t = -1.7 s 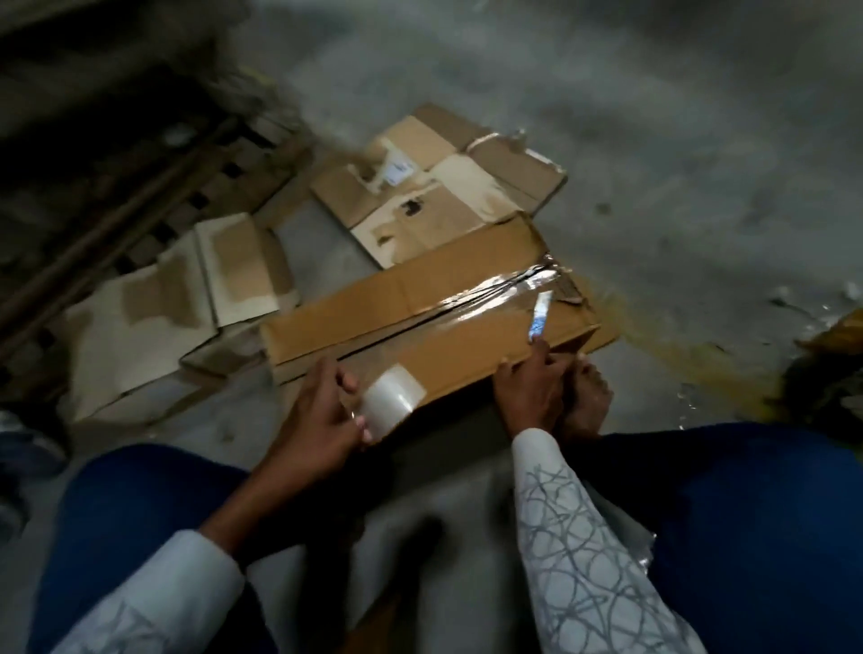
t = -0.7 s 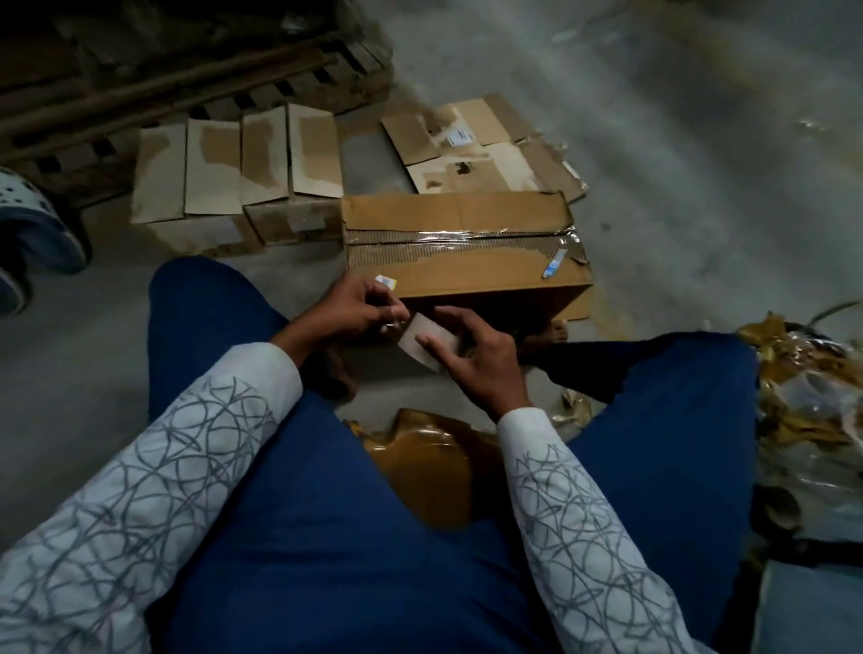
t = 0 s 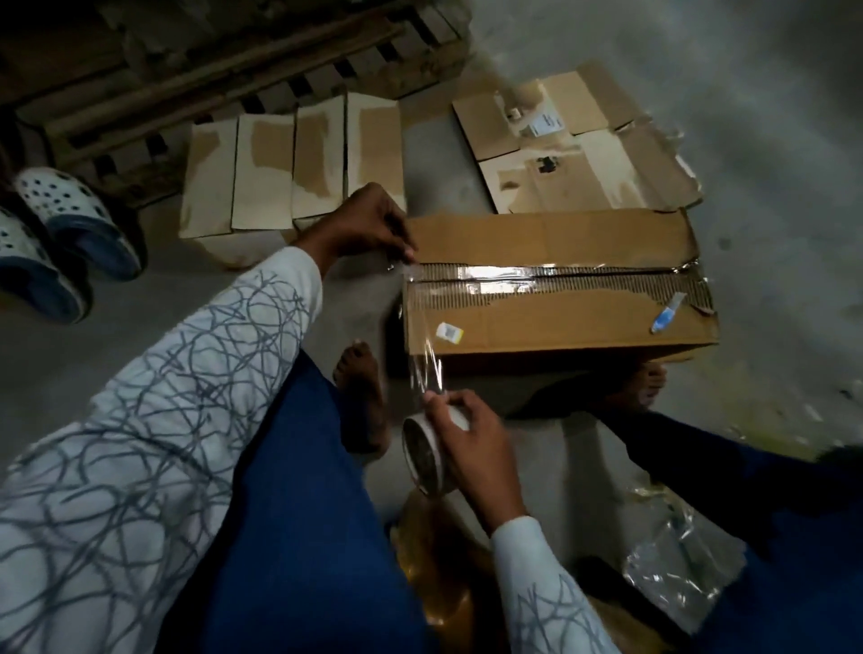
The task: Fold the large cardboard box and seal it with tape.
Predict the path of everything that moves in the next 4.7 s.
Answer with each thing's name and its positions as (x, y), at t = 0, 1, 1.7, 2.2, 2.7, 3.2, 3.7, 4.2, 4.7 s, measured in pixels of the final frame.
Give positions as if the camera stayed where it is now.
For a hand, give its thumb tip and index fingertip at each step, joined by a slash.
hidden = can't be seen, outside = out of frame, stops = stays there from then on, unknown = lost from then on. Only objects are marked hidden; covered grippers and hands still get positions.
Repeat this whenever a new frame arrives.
roll of clear tape: (431, 450) (424, 303) (411, 361) (419, 374) (426, 385) (433, 396) (416, 416) (418, 428) (413, 419)
small blue-handled cutter blade: (667, 313) (667, 313) (667, 313) (667, 313) (667, 313) (667, 313) (595, 327) (520, 341) (443, 356)
left hand: (409, 258)/(409, 246) (408, 227)/(401, 205) (409, 230)/(406, 244) (397, 228)/(396, 233) (372, 358)/(363, 370) (433, 358)/(430, 371) (422, 389)/(420, 391) (427, 398)/(424, 398) (411, 390)/(416, 401)
right hand: (430, 397)/(432, 411) (415, 285)/(427, 300) (410, 329)/(420, 350) (409, 355)/(430, 374) (414, 381)/(434, 394) (542, 363)/(542, 377) unknown

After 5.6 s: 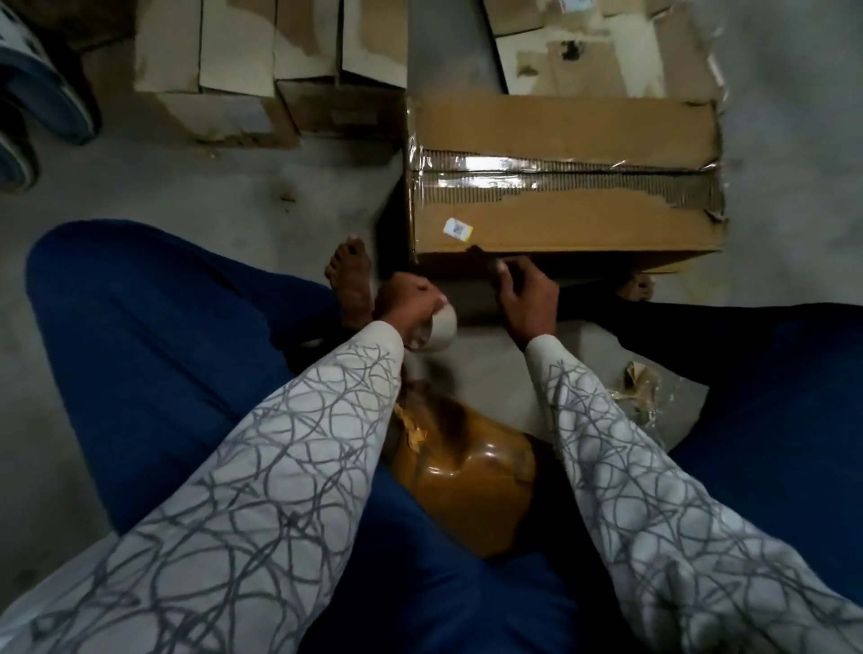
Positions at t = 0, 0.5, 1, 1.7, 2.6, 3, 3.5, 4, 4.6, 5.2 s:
roll of clear tape: (433, 325) (458, 349) (514, 295) (771, 287) (777, 207) (764, 226) (748, 249) (731, 264) (738, 275) (747, 288)
small blue-handled cutter blade: (488, 260) (401, 255) (493, 207) stops
left hand: (442, 301)/(444, 299) (448, 305)/(443, 297) (503, 249)/(499, 248) (705, 127)/(698, 129) (710, 100)/(675, 98) (725, 125)/(706, 125) (719, 127)/(701, 122) (720, 199)/(693, 204) (763, 226)/(752, 230) (532, 268)/(535, 260)
right hand: (501, 269)/(500, 275) (413, 258)/(415, 263) (531, 222)/(533, 236) (720, 248)/(704, 284) (757, 191)/(747, 208) (753, 191)/(747, 212) (742, 234)/(738, 247) (736, 230)/(730, 246) (743, 236)/(740, 239) (549, 320)/(557, 320)

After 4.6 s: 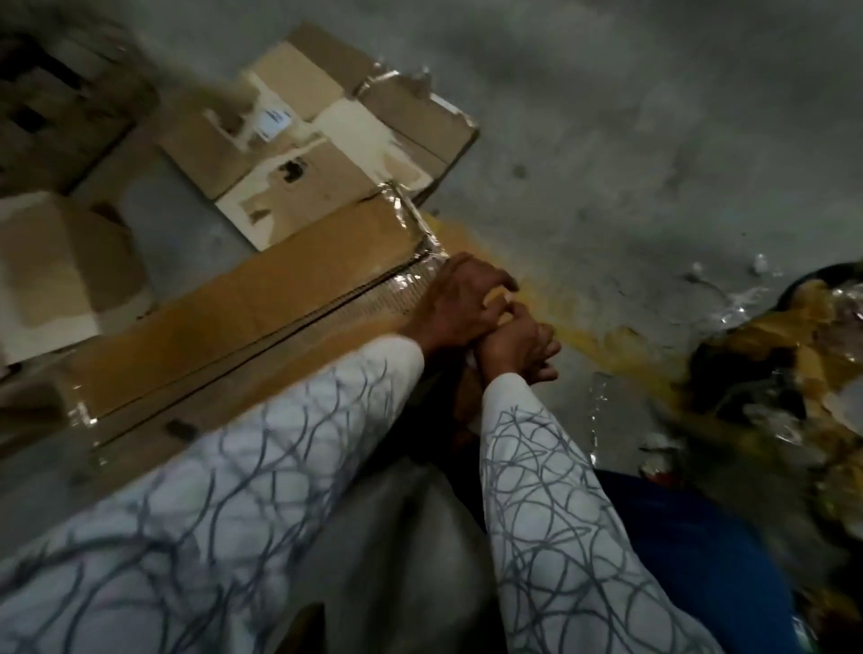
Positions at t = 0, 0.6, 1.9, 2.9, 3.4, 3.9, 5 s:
large brown cardboard box: (276, 351) (276, 351) (276, 351) (276, 351) (276, 351) (276, 351) (271, 369)
roll of clear tape: (475, 399) (463, 445) (495, 375) (522, 400) (516, 399) (497, 433) (214, 553)
small blue-handled cutter blade: (182, 432) (182, 432) (561, 358) (483, 288) (514, 313) (530, 337) (425, 316)
left hand: (502, 294)/(507, 290) (224, 536)/(229, 518) (533, 393)/(493, 377) (517, 357)/(518, 362) (503, 356)/(506, 372) (502, 389)/(500, 390) (194, 501)/(129, 499)
right hand: (499, 305)/(506, 302) (266, 603)/(300, 571) (546, 367)/(563, 372) (477, 293)/(491, 293) (533, 333)/(531, 320) (539, 345)/(546, 321) (414, 349)/(437, 337)

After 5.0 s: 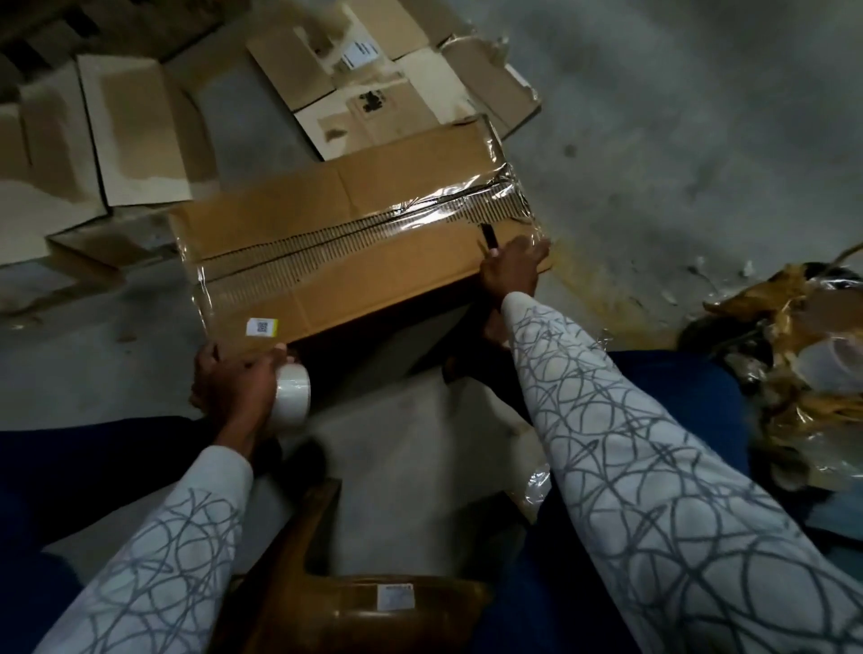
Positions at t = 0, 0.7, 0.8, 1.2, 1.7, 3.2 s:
large brown cardboard box: (364, 249) (364, 243) (362, 244) (361, 239) (356, 232) (352, 286)
roll of clear tape: (287, 394) (271, 384) (272, 382) (289, 357) (284, 324) (283, 438)
small blue-handled cutter blade: (489, 240) (490, 242) (484, 239) (365, 288) (336, 285) hidden
left hand: (281, 345)/(214, 339) (265, 341)/(240, 345) (266, 330)/(241, 335) (318, 319)/(312, 295) (280, 278)/(206, 249) (265, 408)/(254, 405)
right hand: (491, 254)/(507, 251) (488, 251)/(498, 252) (483, 249)/(496, 246) (369, 296)/(370, 270) (329, 284)/(327, 245) (410, 392)/(408, 395)

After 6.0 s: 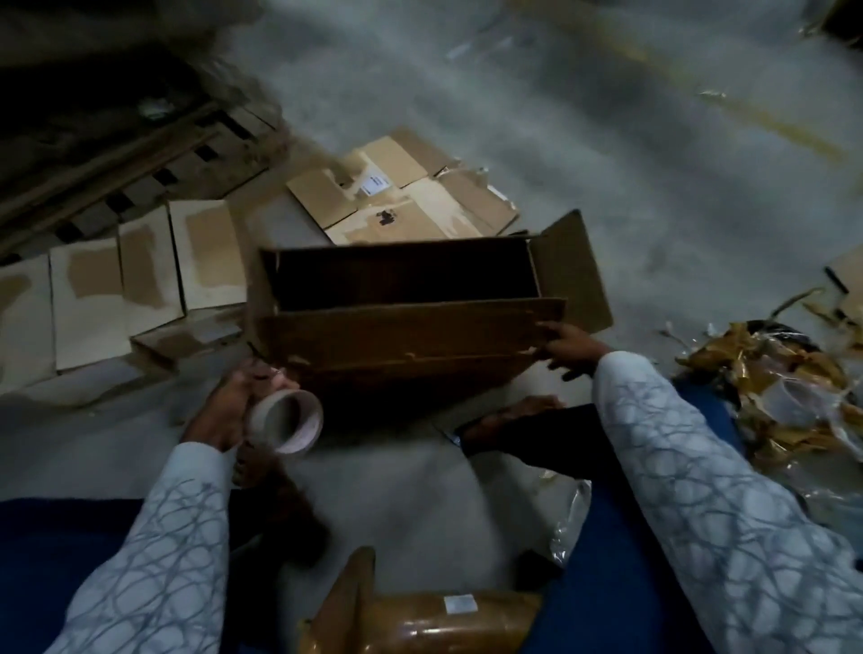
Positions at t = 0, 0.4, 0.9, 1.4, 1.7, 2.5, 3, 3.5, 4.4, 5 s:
large brown cardboard box: (418, 310) (419, 323) (419, 314) (415, 318) (414, 328) (425, 308) (417, 320) (413, 316) (403, 315) (420, 313)
roll of clear tape: (286, 422) (307, 449) (371, 388) (383, 400) (368, 429) (340, 397) (351, 443) (351, 434) (371, 403) (325, 379)
left hand: (274, 382)/(279, 374) (300, 409)/(309, 396) (400, 359)/(395, 353) (411, 379)/(409, 387) (377, 391)/(385, 398) (348, 354)/(353, 342) (359, 396)/(356, 373) (356, 395)/(353, 366) (399, 369)/(396, 356) (320, 342)/(291, 330)
right hand: (532, 348)/(533, 329) (476, 422)/(468, 401) (461, 328)/(469, 297) (441, 317)/(453, 327) (429, 327)/(435, 319) (395, 276)/(391, 242) (498, 268)/(510, 218) (494, 196)/(511, 176) (444, 254)/(454, 260) (448, 308)/(450, 285)

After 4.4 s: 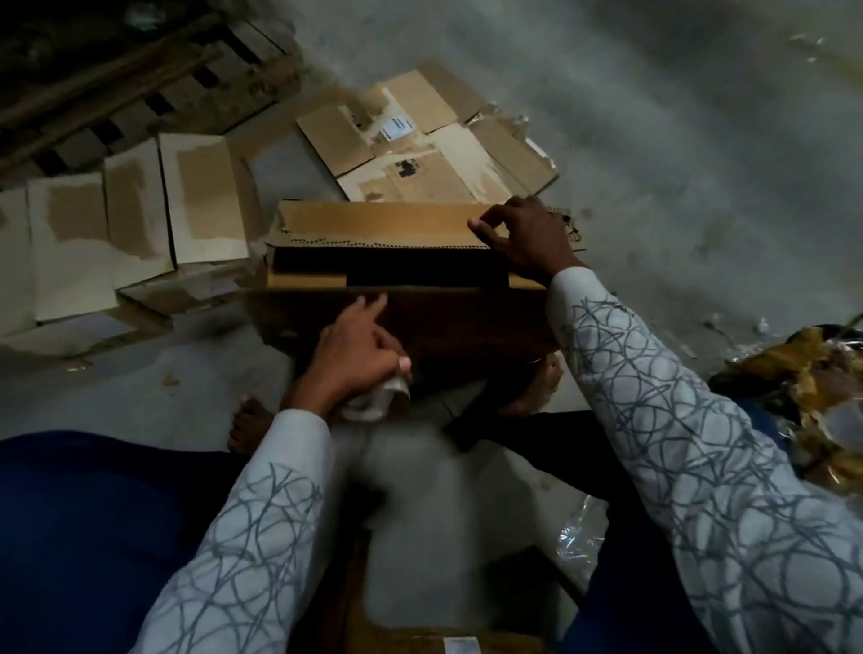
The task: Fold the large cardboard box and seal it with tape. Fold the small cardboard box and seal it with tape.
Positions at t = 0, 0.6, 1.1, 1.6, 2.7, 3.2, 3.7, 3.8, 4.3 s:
large brown cardboard box: (418, 286) (437, 282) (425, 288) (361, 212) (87, 175) (70, 176) stops
roll of clear tape: (374, 398) (326, 357) (298, 357) (118, 383) outside (193, 372) (377, 301) (373, 289) (334, 197)
left hand: (409, 361)/(407, 343) (321, 314)/(290, 298) (287, 322)/(290, 311) (56, 332)/(50, 319) (152, 369)/(160, 376) (197, 319)/(194, 304) (370, 264)/(374, 266) (365, 248)/(372, 252) (365, 227)/(370, 205)
right hand: (473, 222)/(485, 229) (471, 284)/(475, 257) (538, 281)/(569, 313) (503, 213)/(532, 242) (131, 132)/(209, 114) (366, 317)/(373, 331) (341, 314)/(373, 258) (350, 299)/(372, 252) (420, 237)/(414, 253)

